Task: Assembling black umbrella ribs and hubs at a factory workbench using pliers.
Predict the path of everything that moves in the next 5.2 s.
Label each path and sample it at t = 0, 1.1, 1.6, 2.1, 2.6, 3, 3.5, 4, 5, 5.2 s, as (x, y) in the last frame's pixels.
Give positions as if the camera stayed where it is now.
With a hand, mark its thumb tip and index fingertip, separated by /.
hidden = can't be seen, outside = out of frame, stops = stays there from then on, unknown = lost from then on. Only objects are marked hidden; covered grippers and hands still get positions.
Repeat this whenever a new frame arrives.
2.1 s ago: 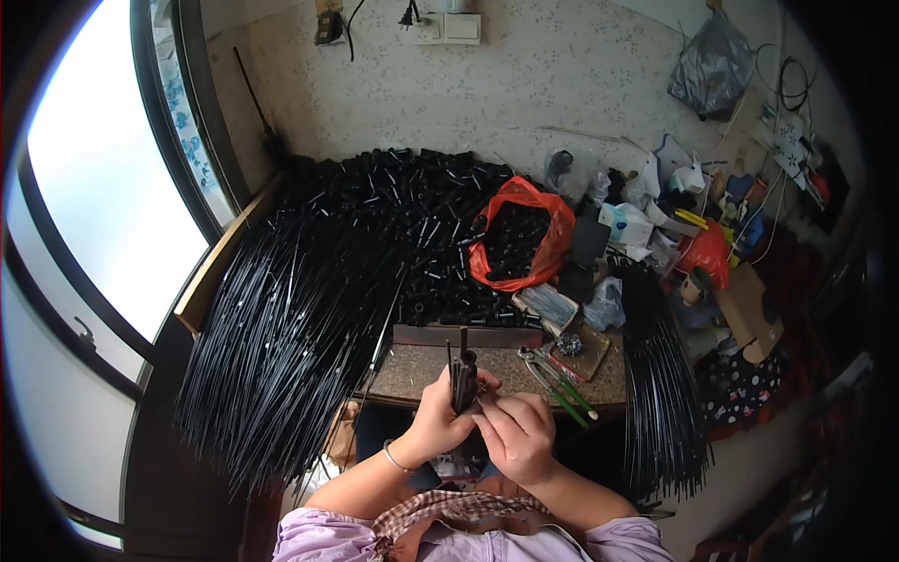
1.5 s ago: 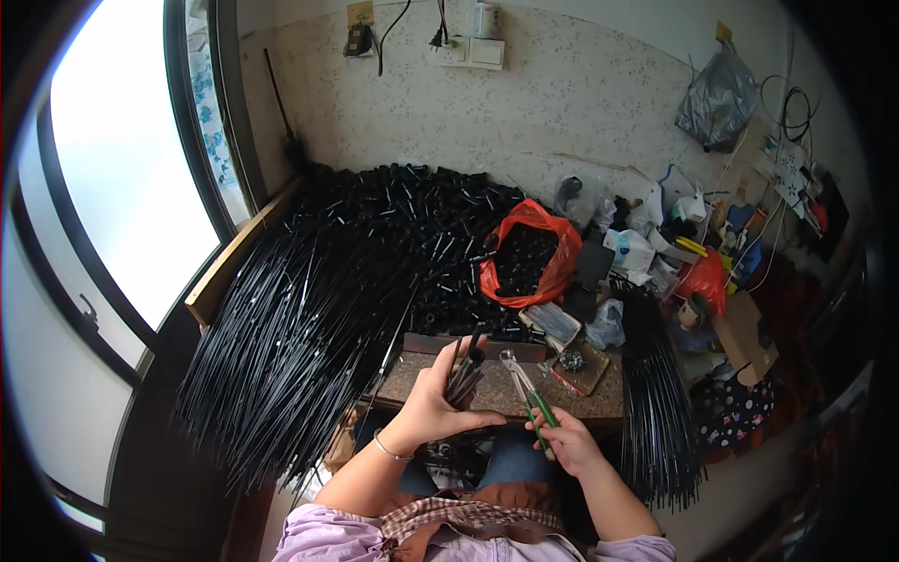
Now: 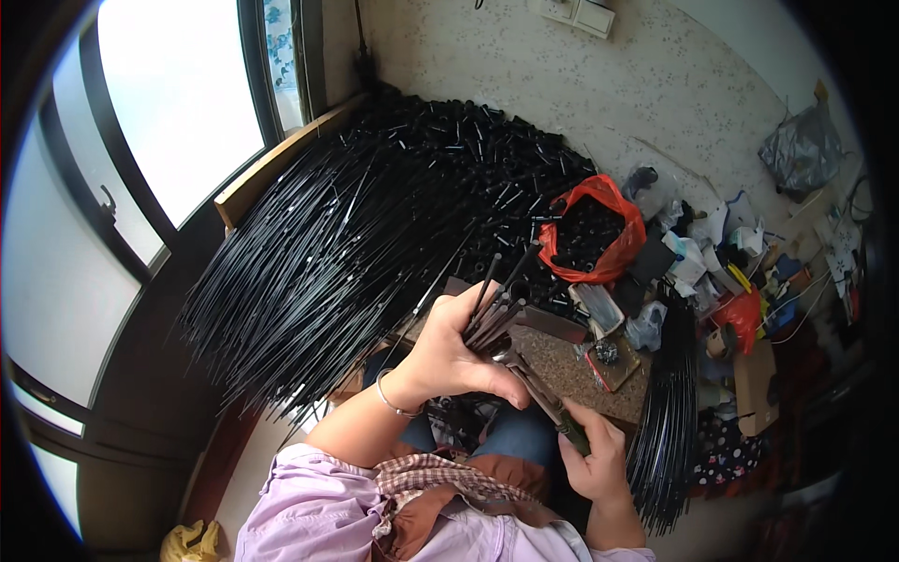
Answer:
black umbrella rib bundle with runner: (487, 330) (503, 324) (489, 348) (481, 352) (489, 356) (474, 353) (473, 346) (482, 351) (512, 348) (489, 335)
green-handled pliers: (541, 395) (522, 410) (531, 409) (523, 412) (523, 416) (574, 379) (550, 390) (562, 396) (524, 431) (550, 392)
left hand: (527, 404)/(519, 316) (545, 380)/(529, 344) (537, 396)/(518, 351) (537, 383)/(512, 351) (541, 383)/(519, 346) (510, 387)/(509, 356) (503, 366)/(487, 343) (497, 364)/(500, 360) (542, 391)/(532, 360) (526, 408)/(514, 347)
right hand: (552, 446)/(553, 426) (499, 454)/(494, 445) (515, 438)/(526, 423) (507, 449)/(515, 433) (508, 454)/(516, 444) (556, 441)/(568, 420) (570, 446)/(576, 428) (590, 443)/(597, 428) (513, 476)/(507, 456) (553, 425)/(576, 397)

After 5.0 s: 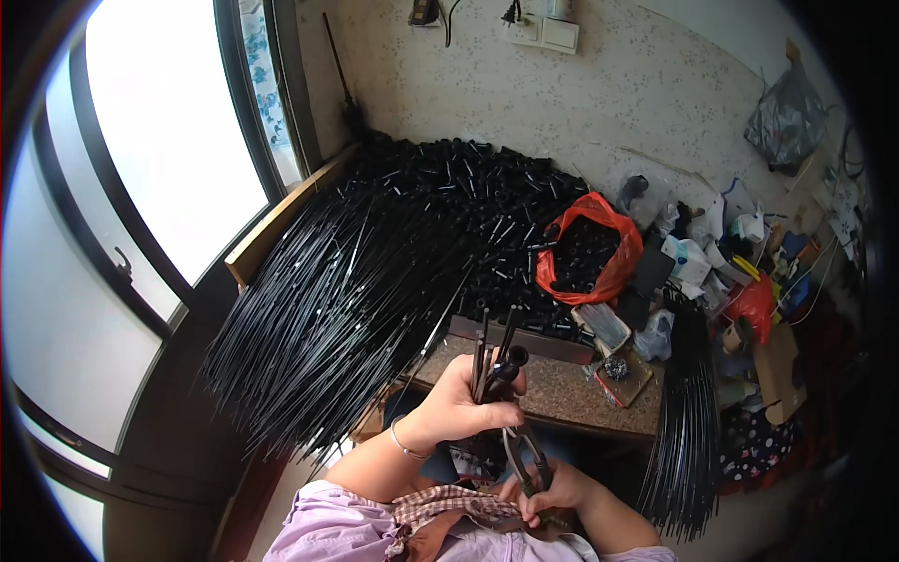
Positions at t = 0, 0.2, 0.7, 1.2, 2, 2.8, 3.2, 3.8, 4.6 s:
black umbrella rib bundle with runner: (492, 381) (470, 372) (475, 370) (495, 374) (493, 372) (561, 398) (540, 419) (462, 381) (494, 387)
green-handled pliers: (523, 455) (542, 417) (549, 416) (530, 447) (606, 359) (643, 365) (646, 395) (546, 436) (543, 441)
left hand: (522, 417)/(513, 389) (511, 434)/(496, 380) (521, 423)/(501, 367) (536, 415)/(512, 384) (540, 401)/(526, 365) (590, 427)/(583, 363) (574, 453)/(567, 380) (498, 428)/(495, 328) (542, 407)/(515, 388)
right hand: (519, 498)/(513, 480) (552, 447)/(571, 418) (551, 444)/(570, 412) (532, 483)/(508, 466) (618, 380)/(625, 369) (581, 402)/(592, 391) (553, 436)/(575, 417) (547, 479)/(539, 471) (545, 470)/(546, 434)

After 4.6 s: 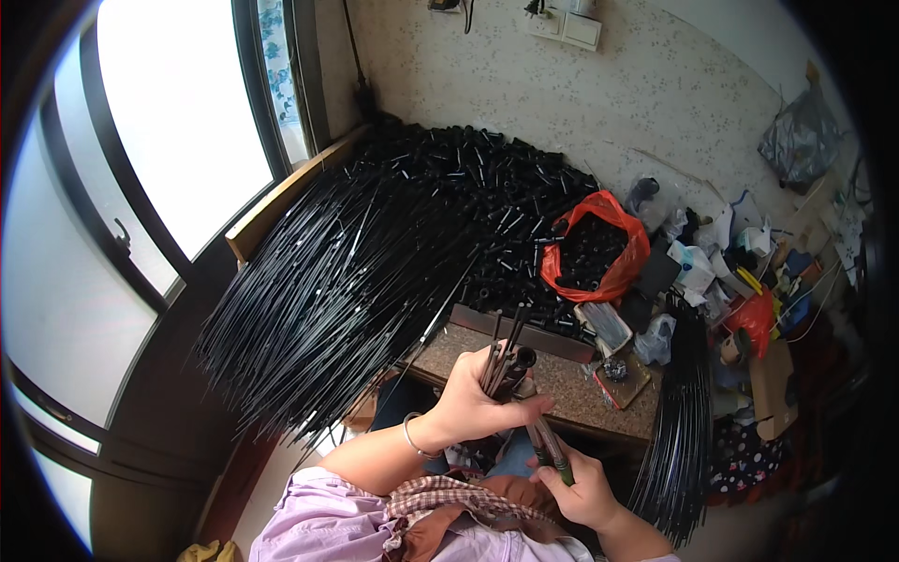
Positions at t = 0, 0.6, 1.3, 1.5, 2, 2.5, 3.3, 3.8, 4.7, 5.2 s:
black umbrella rib bundle with runner: (503, 379) (481, 368) (436, 383) (533, 410) (498, 463) (541, 427) (580, 407) (526, 430) (526, 439) (518, 446)
green-handled pliers: (545, 438) (564, 390) (581, 390) stops
short black plastic umbrella hub: hidden hidden hidden hidden hidden hidden hidden (566, 385) (565, 404) (579, 391)
left hand: (550, 404)/(524, 382) (529, 386)/(526, 345) (294, 294)/(321, 317) (391, 360)/(411, 373) (499, 448)/(479, 462) (586, 396)/(571, 388) (583, 264)/(585, 255) (554, 376)/(563, 369) (544, 403)/(550, 388) (557, 397)/(558, 389)
right hand: (544, 468)/(547, 432) (564, 430)/(573, 410) (580, 418)/(603, 392) (686, 438)/(683, 372) (603, 420)/(596, 409) (595, 390)/(597, 382) (641, 369)/(636, 366) (573, 399)/(571, 390) (564, 421)/(559, 397) (576, 405)/(585, 381)

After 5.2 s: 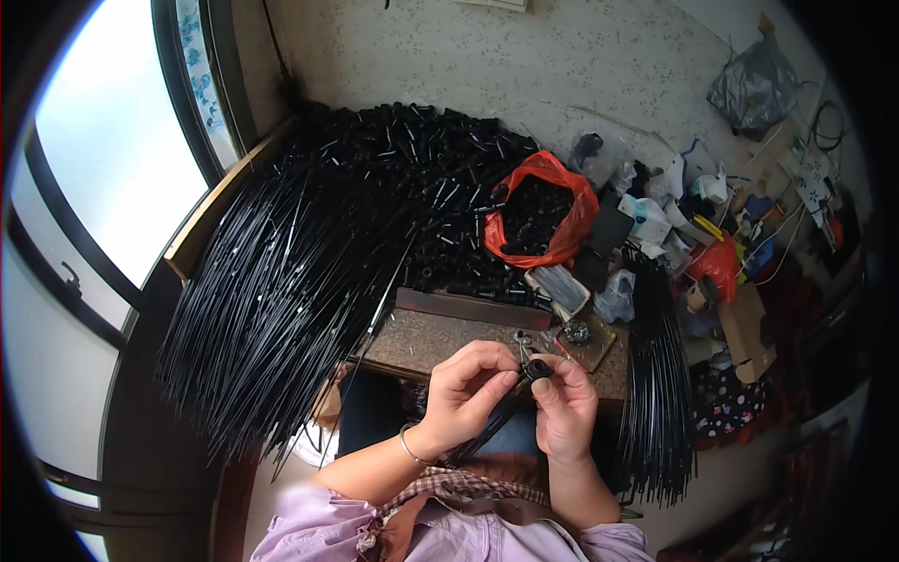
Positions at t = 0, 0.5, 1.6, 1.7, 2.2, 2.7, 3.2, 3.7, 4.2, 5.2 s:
black umbrella rib bundle with runner: (480, 436) (466, 453) (437, 409) (459, 403) (428, 370) (454, 392) (464, 369) (453, 376) (455, 378) (478, 385)
green-handled pliers: (545, 358) (545, 358) (545, 358) (545, 358) (510, 399) (495, 440) (512, 428) (501, 434) (503, 424) (551, 332)
short black plastic umbrella hub: (537, 370) (512, 385) (437, 391) (460, 388) (428, 351) (462, 373) (466, 352) (456, 359) (455, 360) (475, 365)
left hand: (513, 380)/(514, 370) (520, 403)/(514, 378) (472, 402)/(465, 397) (490, 405)/(477, 404) (420, 321)/(461, 317) (455, 348)/(491, 341) (497, 356)/(500, 345) (508, 413)/(492, 352) (510, 399)/(489, 354) (521, 382)/(509, 346)
right hand: (536, 384)/(542, 357) (522, 400)/(527, 378) (552, 400)/(560, 376) (557, 409)/(564, 381) (530, 453)/(548, 445) (527, 465)/(515, 484) (517, 478)/(500, 472) (512, 481)/(497, 473) (507, 461)/(487, 446) (572, 348)/(578, 337)

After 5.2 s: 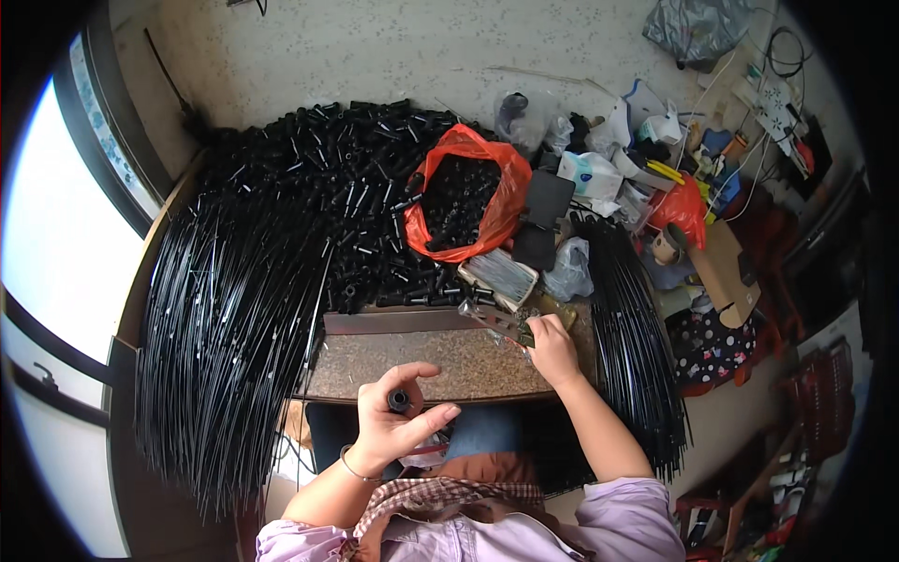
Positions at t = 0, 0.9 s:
black umbrella rib bundle with runner: (407, 421) (412, 445)
green-handled pliers: (501, 323) (573, 275)
short black plastic umbrella hub: (399, 400) (407, 427)
left hand: (455, 409)/(435, 371) (457, 440)/(445, 400)
right hand: (529, 335)/(533, 323) (540, 320)/(550, 313)

